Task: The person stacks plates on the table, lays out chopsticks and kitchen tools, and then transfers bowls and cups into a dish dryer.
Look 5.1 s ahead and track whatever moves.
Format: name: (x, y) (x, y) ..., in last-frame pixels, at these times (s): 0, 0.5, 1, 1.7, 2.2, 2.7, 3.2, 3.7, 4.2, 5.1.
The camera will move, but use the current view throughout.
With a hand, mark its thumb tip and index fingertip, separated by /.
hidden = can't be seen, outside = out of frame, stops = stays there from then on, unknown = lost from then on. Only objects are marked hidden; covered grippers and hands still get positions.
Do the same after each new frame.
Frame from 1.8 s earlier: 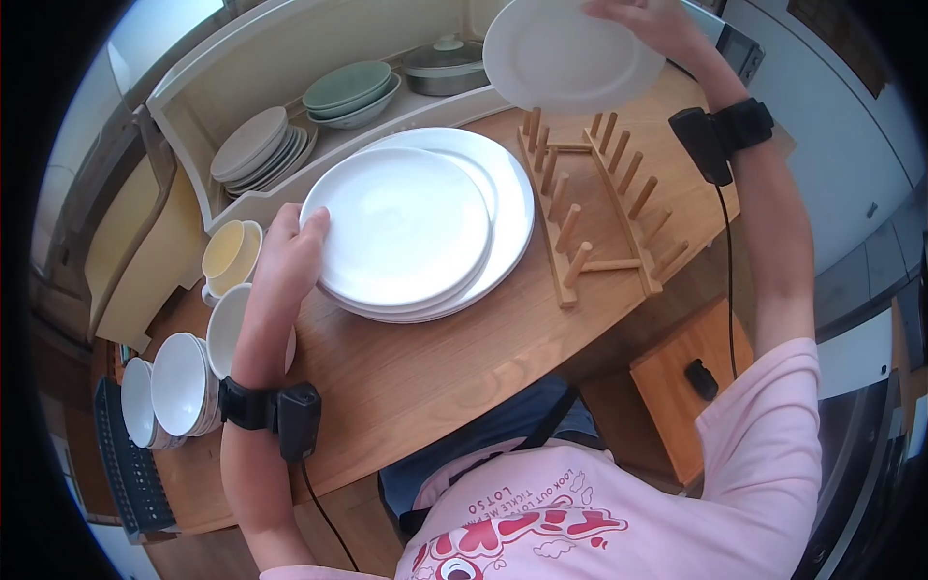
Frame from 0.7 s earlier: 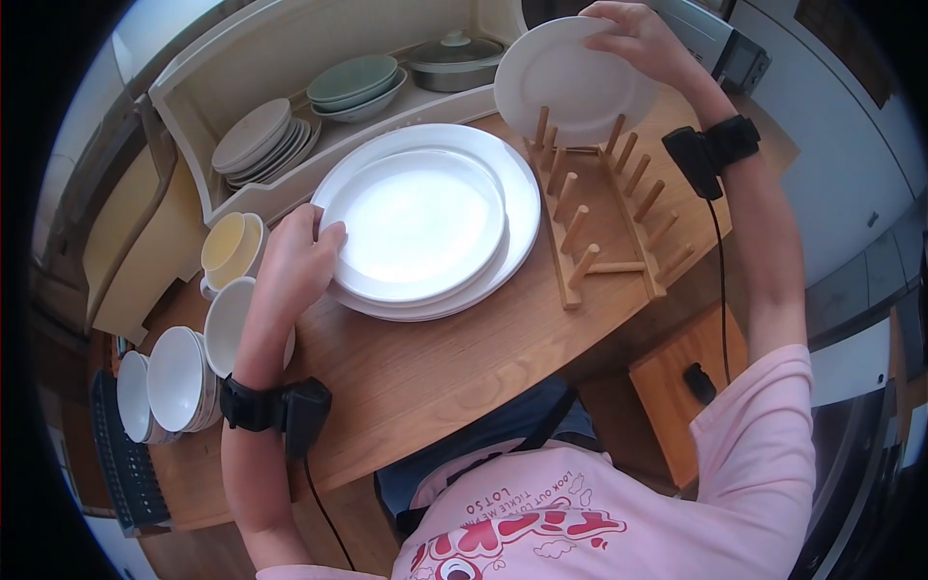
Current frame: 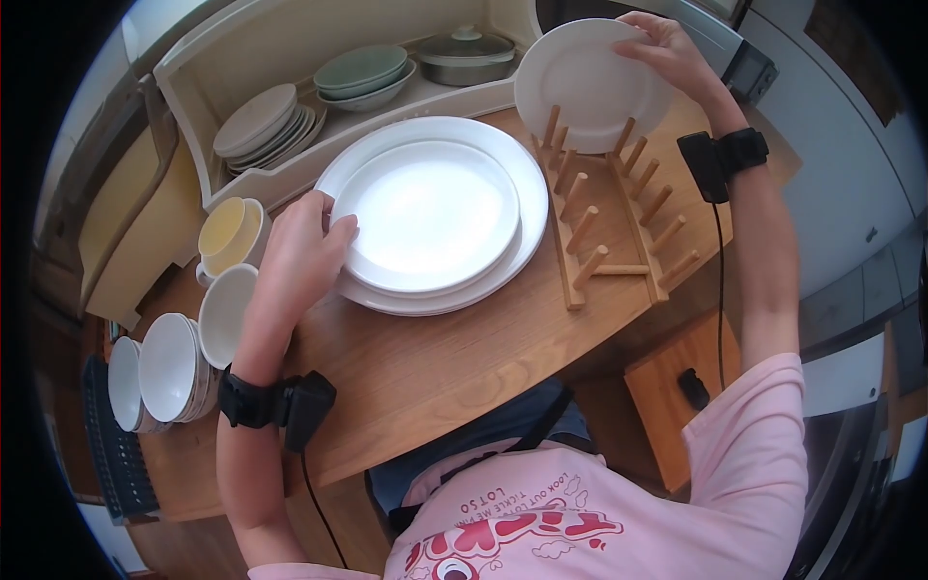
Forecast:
medium white rimmed plate: (593, 87) (570, 88) (569, 86) (568, 86) (571, 86) (569, 87) (562, 75) (500, 40) (497, 132) (431, 223)
small white plate: (428, 217) (428, 217) (428, 217) (428, 217) (428, 217) (426, 216) (418, 211) (386, 171) (362, 159) (392, 180)
white side plate: (431, 215) (431, 215) (431, 215) (431, 215) (427, 217) (426, 215) (418, 212) (411, 274) (399, 265) (418, 265)
left hand: (348, 221)/(329, 216) (346, 220)/(329, 214) (347, 218)/(329, 211) (347, 216)/(330, 211) (359, 215)/(333, 220) (357, 208)/(336, 218) (346, 191)/(344, 198) (298, 152)/(306, 150) (267, 134)/(282, 136) (314, 164)/(320, 168)
right hand: (617, 47)/(607, 34) (608, 45)/(601, 31) (609, 49)/(607, 37) (608, 45)/(610, 31) (609, 43)/(610, 31) (609, 46)/(612, 35) (610, 38)/(610, 24) outside (487, 69)/(486, 66) (473, 127)/(471, 134)

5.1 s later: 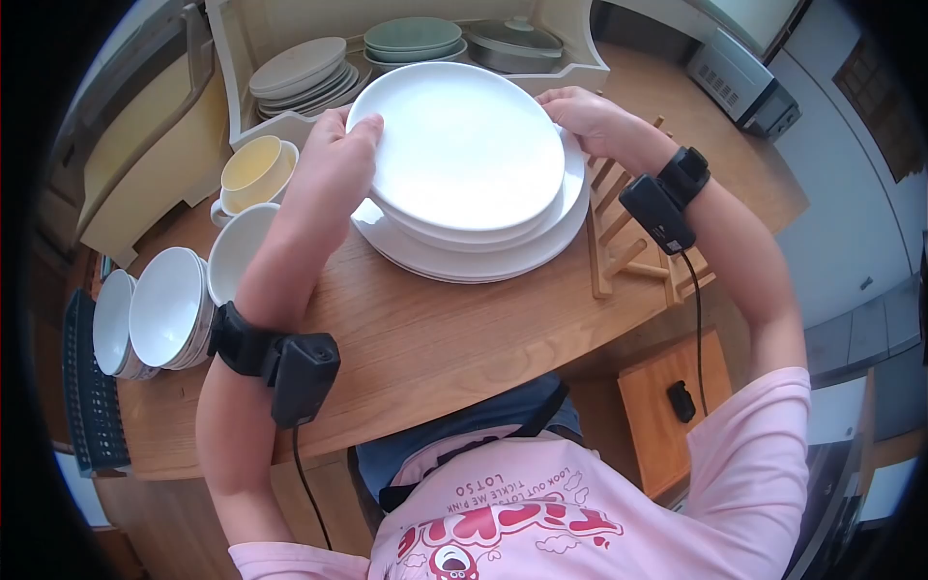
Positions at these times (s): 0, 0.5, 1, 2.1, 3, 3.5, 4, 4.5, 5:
medium white rimmed plate: (486, 196) (470, 256) stops
small white plate: (454, 145) (457, 156) (462, 164) (643, 51) (650, 104) (652, 108) (629, 72) stops
white side plate: (461, 236) (462, 236) (463, 240) (465, 176) (464, 174) (474, 158) (514, 138) (614, 70) (677, 91)
left hand: (375, 113)/(374, 120) (381, 125)/(374, 132) (389, 134)/(378, 145) (396, 130)/(383, 147) (391, 149)/(384, 140) (396, 131)/(390, 117) (417, 107)/(409, 90) (450, 108)/(433, 100) (412, 185)/(372, 149)
right hand: (526, 112)/(521, 118) (506, 113)/(515, 129) (515, 129)/(519, 128) (689, 0)/(688, 1) (665, 49)/(668, 48) (672, 59)/(677, 57) (590, 81)/(589, 79) (652, 12)/(631, 1) (696, 50)/(691, 44)

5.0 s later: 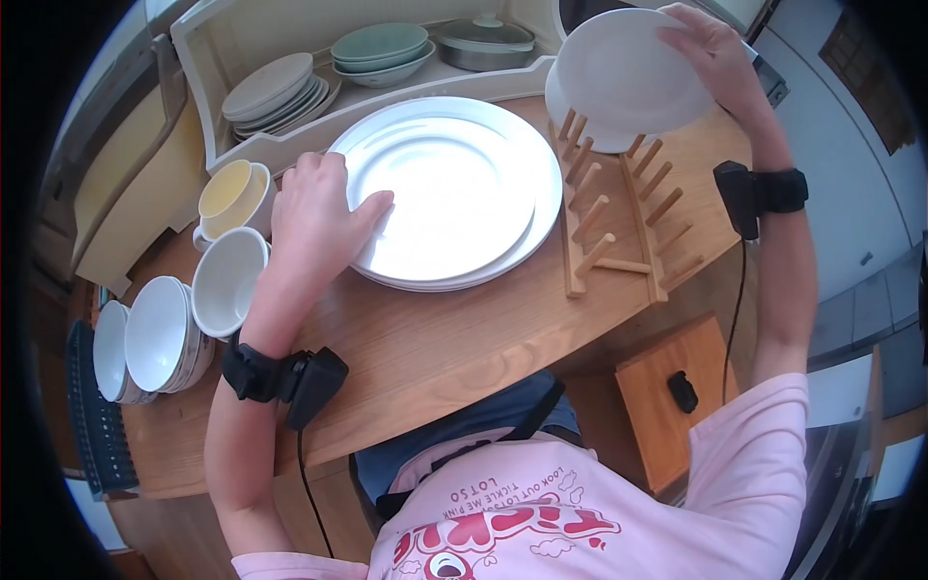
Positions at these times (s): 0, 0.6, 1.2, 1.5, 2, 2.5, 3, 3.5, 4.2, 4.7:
medium white rimmed plate: (436, 199) (435, 199) (420, 187) (429, 145) (530, 87) (653, 73) (633, 115) stops
white side plate: (638, 72) (619, 108) (589, 45) (589, 45) (589, 45) (589, 45) (589, 45) (589, 45) (589, 45) hidden
large white rimmed plate: (545, 188) (545, 188) (545, 188) (545, 188) (545, 188) (545, 188) (439, 192) (433, 187) (411, 175) (395, 103)
left hand: (378, 197)/(337, 164) (353, 184)/(322, 170) (343, 151)/(326, 148) (331, 105)/(319, 98) (397, 88)/(386, 83) (358, 215)/(318, 202) (339, 205)/(307, 195) (338, 181)/(301, 185) (305, 141)/(306, 144) (237, 94)/(253, 92)
right hand: (661, 29)/(656, 23) (641, 65)/(635, 59) (645, 48)/(650, 34) (586, 58)/(578, 39) (613, 17)/outside (704, 35)/(694, 19) (661, 74)/(650, 63) (659, 71)/(654, 61) (659, 68)/(661, 57) (649, 46)/(647, 44)

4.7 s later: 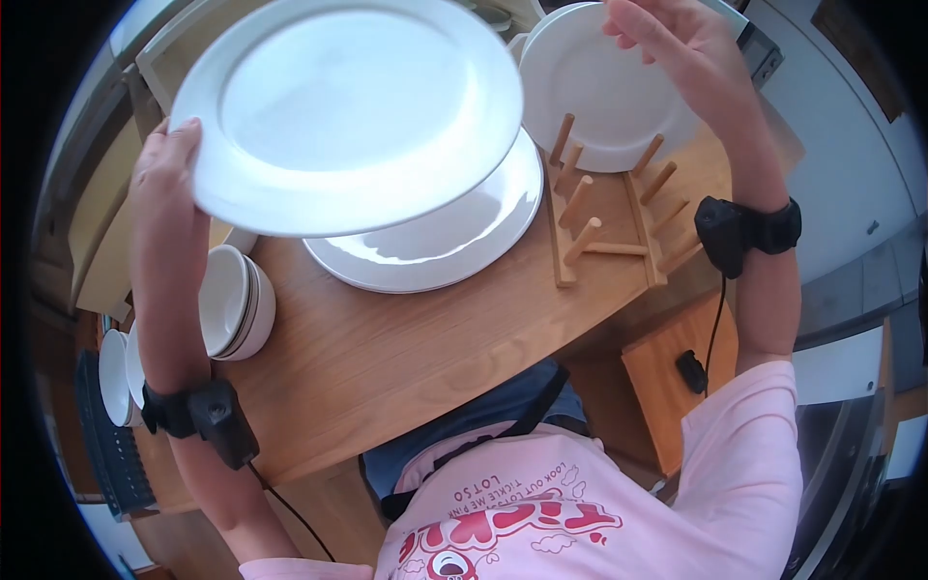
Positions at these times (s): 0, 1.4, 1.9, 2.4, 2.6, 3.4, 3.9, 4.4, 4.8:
large white rimmed plate: (345, 104) (634, 62) (645, 82) (638, 84) (628, 84) (641, 73) (643, 69) (653, 78) (653, 78)
large white rimless plate: (435, 239) (435, 239) (435, 239) (435, 239) (435, 239) (435, 239) (435, 239) (417, 189) (412, 180)
wooden plate rack: (602, 197) (602, 197) (602, 197) (602, 197) (602, 197) (640, 202) stops
left hand: (193, 120)/(211, 113) (524, 97)/(527, 91) (537, 120)/(536, 117) (535, 127)/(527, 131) (567, 164)/(510, 131) (612, 233)/(594, 218) (413, 156)/(372, 143) (322, 210)/(289, 214) (301, 197)/(281, 207)
right hand: (621, 8)/(620, 8) (756, 85)/(745, 58) (759, 93)/(750, 66) (753, 78)/(742, 54) (749, 74)/(736, 49) (745, 65)/(733, 44) (735, 67)/(728, 52) (768, 42)/(775, 36) (721, 41)/(726, 28)

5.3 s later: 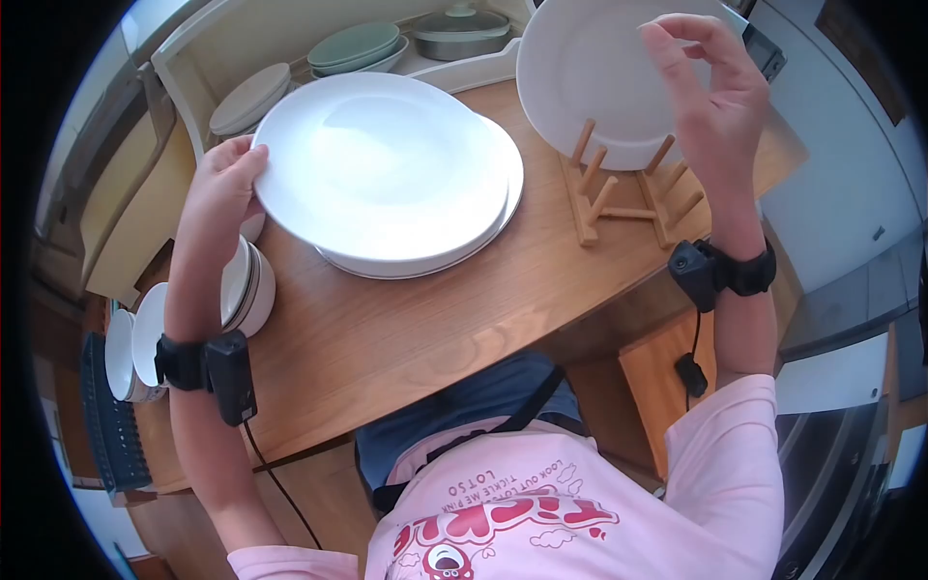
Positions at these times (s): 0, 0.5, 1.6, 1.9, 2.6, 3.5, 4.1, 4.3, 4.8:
large white rimless plate: (381, 167) (399, 114) (653, 78) (650, 87) (641, 92) (556, 18) stops
large silver-trimmed white plate: (428, 265) (428, 265) (428, 265) (428, 265) (412, 193) (353, 142) (677, 75) (718, 80) (689, 115)
left hand: (267, 145)/(281, 146) (161, 128)/(181, 99) (544, 118)/(543, 120) (536, 127)/(533, 129) (346, 173)/(317, 170) (253, 120)/(253, 108) outside outside (593, 96)/(585, 68)
right hand: (653, 37)/(654, 31) (603, 44)/(568, 46) (753, 109)/(742, 88) (748, 111)/(738, 89) (742, 100)/(730, 82) (761, 88)/(774, 86) (752, 107)/(741, 81) (801, 126)/(793, 101) (768, 153)/(764, 130)

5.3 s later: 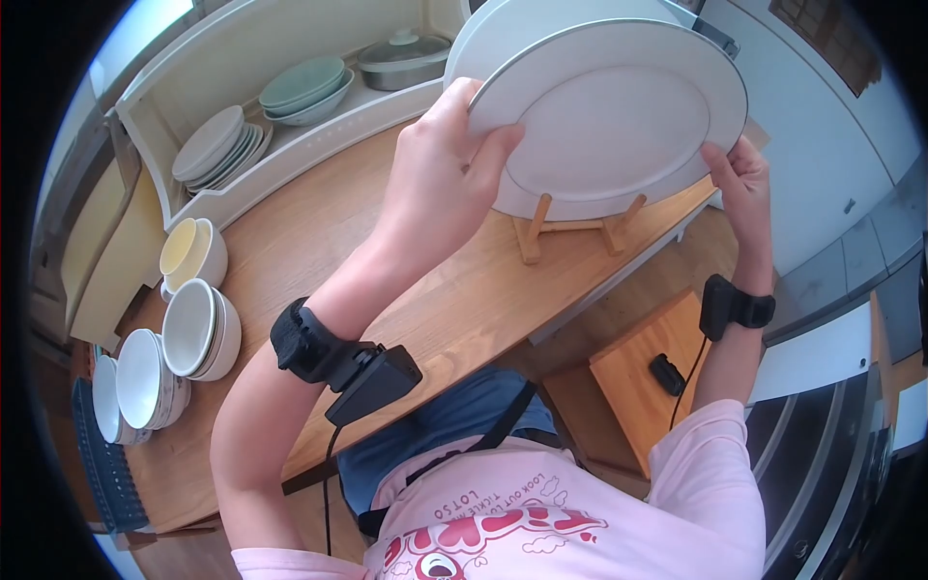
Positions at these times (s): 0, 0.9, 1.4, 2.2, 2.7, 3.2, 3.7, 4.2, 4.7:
medium white rimmed plate: hidden hidden hidden hidden hidden hidden hidden (507, 66) (549, 58)
large white rimmed plate: (463, 36) (463, 36) (463, 36) (463, 36) (463, 36) (463, 36) (471, 30) (517, 31) (566, 52)
large white rimless plate: (522, 23) (522, 23) (522, 23) (522, 23) (522, 23) (522, 23) (504, 19) (544, 22) (589, 65)
large silver-trimmed white plate: (606, 123) (595, 119) (596, 123) (580, 114) (581, 113) (581, 113) (591, 107) (615, 96) (641, 85)
wooden plate rack: (571, 226) (571, 226) (571, 226) (571, 226) (571, 226) (552, 221) (582, 197) (598, 165) (581, 125)
left hand: (515, 125)/(500, 106) (503, 119)/(501, 115) (513, 108)/(496, 109) (486, 191)/(478, 186) (518, 258)/(504, 248) (525, 256)/(510, 242) (541, 245)/(533, 202) (573, 216)/(564, 179) (587, 188)/(563, 144)
right hand: (705, 145)/(697, 126) (714, 124)/(700, 102) (715, 121)/(699, 108) (688, 128)/(685, 120) (702, 127)/(710, 126) (540, 223)/(558, 206) (552, 202)/(566, 186) (587, 171)/(594, 159) (631, 143)/(636, 135)

